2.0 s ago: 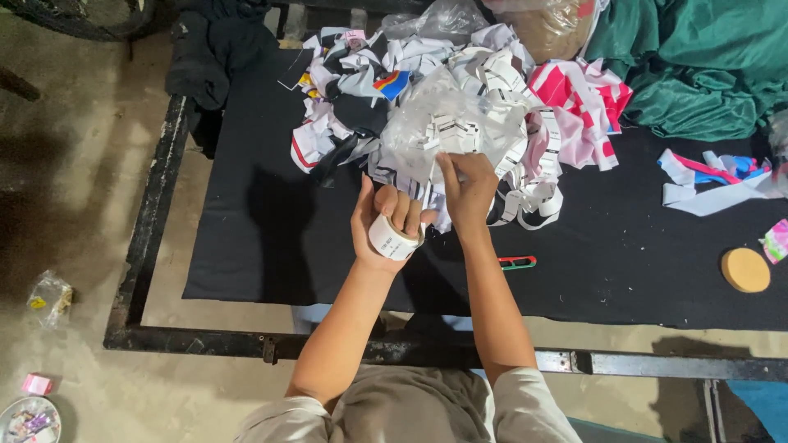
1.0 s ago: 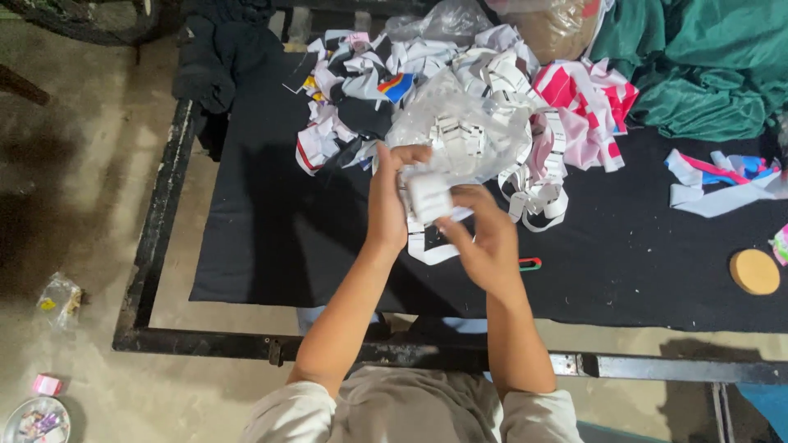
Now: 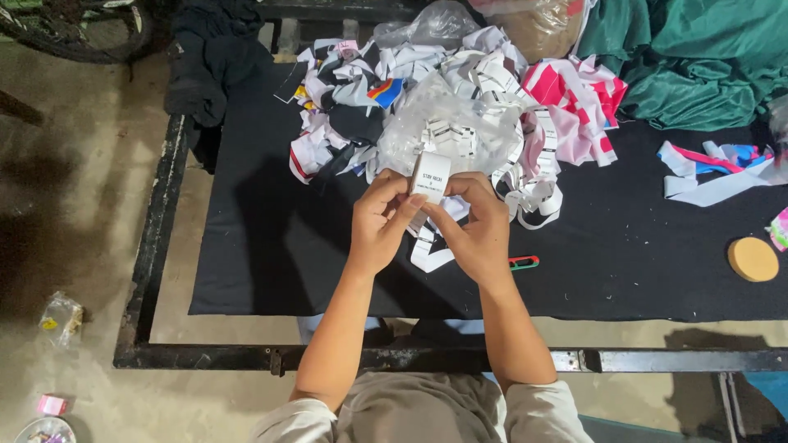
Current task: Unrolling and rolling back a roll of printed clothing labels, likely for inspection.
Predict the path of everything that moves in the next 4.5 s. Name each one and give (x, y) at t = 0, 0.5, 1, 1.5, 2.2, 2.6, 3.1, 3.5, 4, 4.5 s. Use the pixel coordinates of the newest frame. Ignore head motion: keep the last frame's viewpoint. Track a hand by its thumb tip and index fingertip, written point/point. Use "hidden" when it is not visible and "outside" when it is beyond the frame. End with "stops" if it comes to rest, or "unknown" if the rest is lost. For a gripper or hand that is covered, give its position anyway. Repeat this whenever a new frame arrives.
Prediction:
roll of white printed clothing labels: (430, 177) (429, 180) (417, 189) (493, 148) (548, 130) (452, 177) (440, 172) (429, 167) (433, 173) (418, 182)
left hand: (422, 195)/(423, 199) (420, 204)/(417, 196) (412, 202)/(416, 189) (432, 230)/(424, 184) (387, 207)/(391, 183) (448, 203)/(433, 192) (427, 190)/(421, 169) (425, 188)/(415, 166) (430, 194)/(415, 185) (421, 196)/(409, 196)
right hand: (424, 203)/(439, 194) (421, 204)/(439, 200) (421, 214)/(423, 199) (513, 151)/(508, 155) (579, 112)/(556, 115) (468, 172)/(463, 185) (441, 179)/(439, 188) (430, 184)/(428, 180) (437, 180)/(434, 183) (432, 210)/(429, 193)

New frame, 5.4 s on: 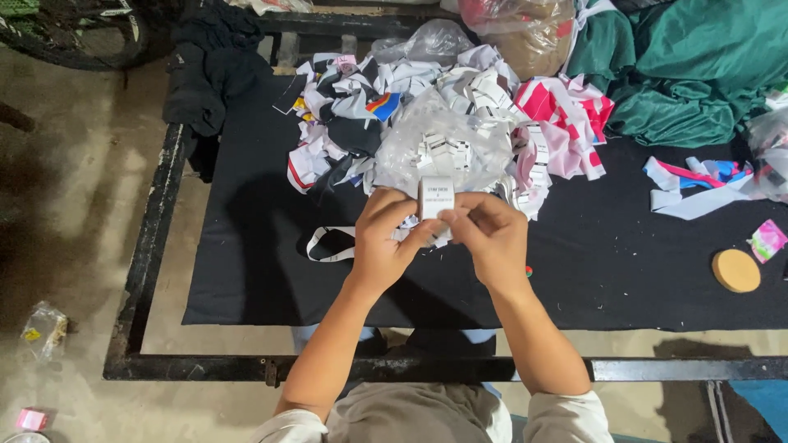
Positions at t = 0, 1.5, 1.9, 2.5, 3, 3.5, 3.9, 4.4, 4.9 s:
roll of white printed clothing labels: (436, 198) (175, 224) (156, 198) (245, 198) (269, 186) (243, 183) (225, 174) (179, 181) (91, 210)
tangled heap of white label strip: (527, 178) (527, 178) (527, 178) (527, 187) (527, 191) (534, 200) stops
left hand: (439, 218)/(425, 215) (176, 231)/(191, 209) (150, 208)/(156, 200) (207, 190)/(238, 220) (238, 176)/(262, 195) (223, 180)/(236, 188) (203, 174)/(216, 184) (172, 186)/(187, 205) (101, 224)/(100, 197)
right hand: (442, 213)/(444, 209) (652, 143)/(631, 130) (733, 161)/(721, 150) unknown

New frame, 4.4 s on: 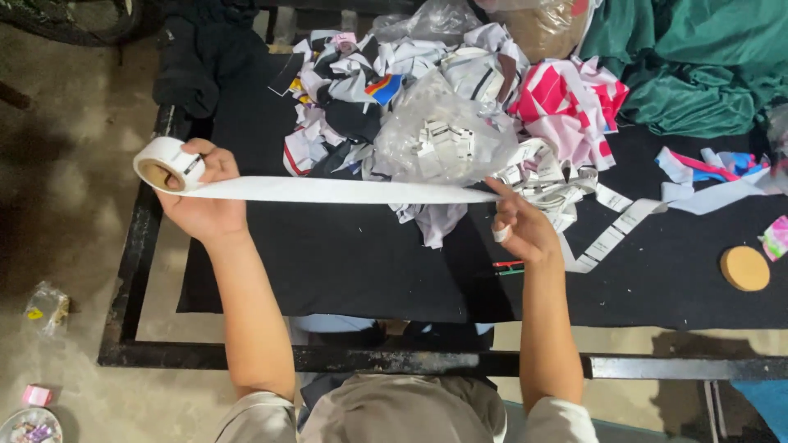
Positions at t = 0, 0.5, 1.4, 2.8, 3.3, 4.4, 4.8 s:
roll of white printed clothing labels: (167, 166) (77, 196) (420, 237) (426, 222) (471, 218) (458, 198) (441, 202)
left hand: (159, 171)/(176, 191) (88, 210)/(86, 181) (420, 229)/(435, 231) (431, 240)/(448, 214) (441, 251)/(439, 220) (432, 232)/(410, 238) (425, 226)/(404, 232)
right hand: (516, 198)/(490, 180) (542, 219)/(535, 206) (419, 257)/(429, 208) (439, 220)/(456, 180) (487, 196)/(481, 180) (449, 192)/(435, 200) (436, 193)/(424, 208)

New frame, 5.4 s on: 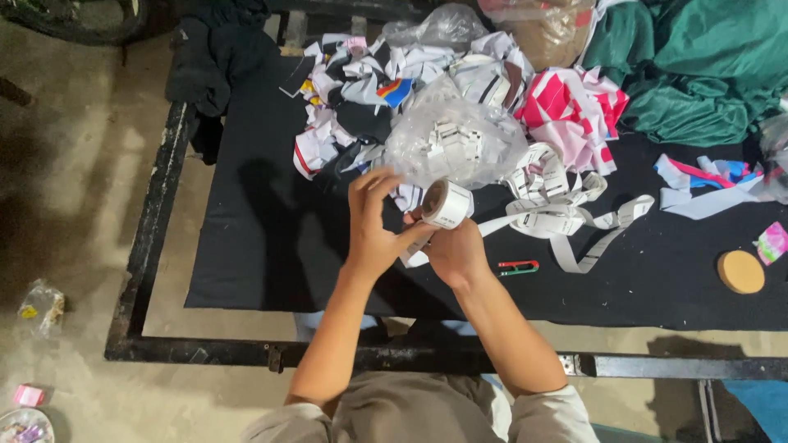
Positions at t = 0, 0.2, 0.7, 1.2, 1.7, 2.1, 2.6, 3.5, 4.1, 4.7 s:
roll of white printed clothing labels: (447, 204) (436, 217) (198, 68) (166, 102) (413, 165) (453, 205) (456, 202) (445, 206) (443, 207) (459, 205)
left hand: (438, 220)/(404, 179) (427, 232)/(446, 198) (166, 68)/(202, 54) (141, 97)/(168, 91) (420, 183)/(418, 141) (451, 233)/(456, 171) (460, 228)/(446, 171) (448, 221)/(434, 221) (442, 218)/(431, 232) (467, 228)/(446, 227)
right hand: (445, 204)/(412, 214) (453, 206)/(398, 225) (523, 234)/(520, 238) (688, 190)/(702, 175) (467, 198)/(461, 183) (475, 178)/(466, 183) (455, 193)/(462, 195) (446, 196)/(449, 193) (450, 198)/(452, 180) (466, 204)/(458, 221)

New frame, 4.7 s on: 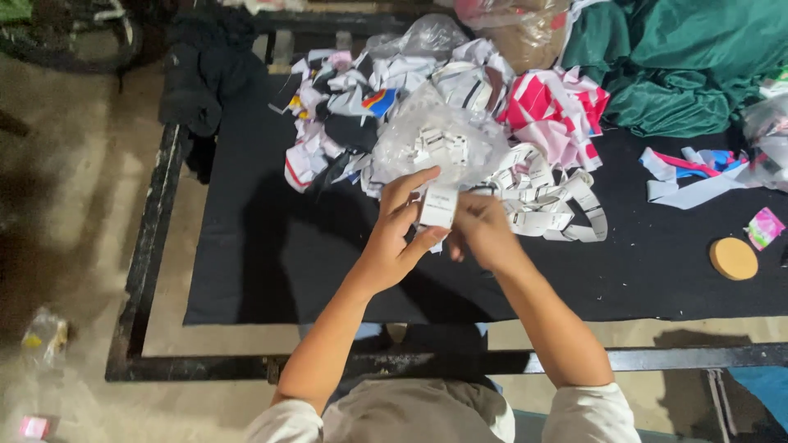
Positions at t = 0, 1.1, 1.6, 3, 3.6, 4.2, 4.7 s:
roll of white printed clothing labels: (438, 207) (423, 229) (425, 226) (439, 209) (416, 206) (510, 142) (626, 87)
left hand: (446, 228)/(427, 228) (438, 236)/(433, 222) (447, 241)/(438, 232) (440, 235)/(425, 231) (428, 222)/(412, 228) (472, 275)/(460, 267) (318, 196)/(304, 183)
right hand: (446, 205)/(440, 222) (445, 210)/(428, 202) (451, 209)/(438, 215) (439, 198)/(435, 198) (422, 230)/(421, 215) (528, 169)/(532, 198) (646, 100)/(628, 95)

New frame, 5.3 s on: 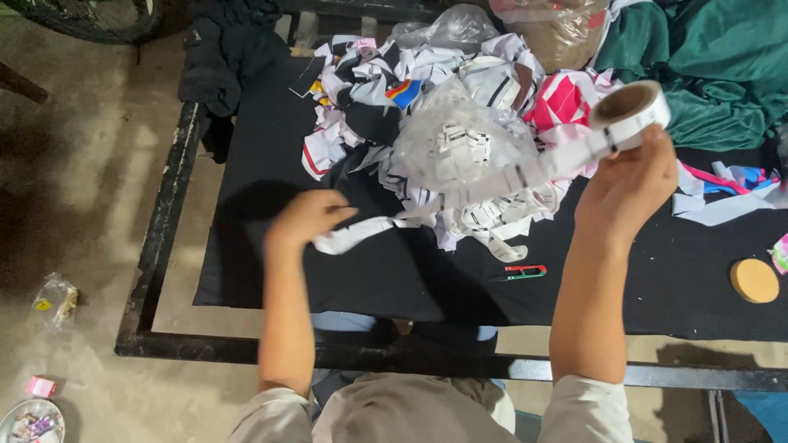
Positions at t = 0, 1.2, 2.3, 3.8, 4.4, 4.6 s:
roll of white printed clothing labels: (629, 113) (664, 165) hidden (462, 218) (450, 237) (444, 234)
tangled heap of white label strip: (499, 212) (362, 100) (332, 200) stops
left hand: (355, 212)/(346, 220) outside (390, 200)/(394, 204) (460, 242)/(455, 221) (441, 256)/(440, 267) (438, 251)/(444, 250)
right hand: (656, 130)/(638, 142) (695, 191)/(675, 194) outside (474, 230)/(459, 235) (458, 260)/(446, 249) (450, 256)/(439, 245)

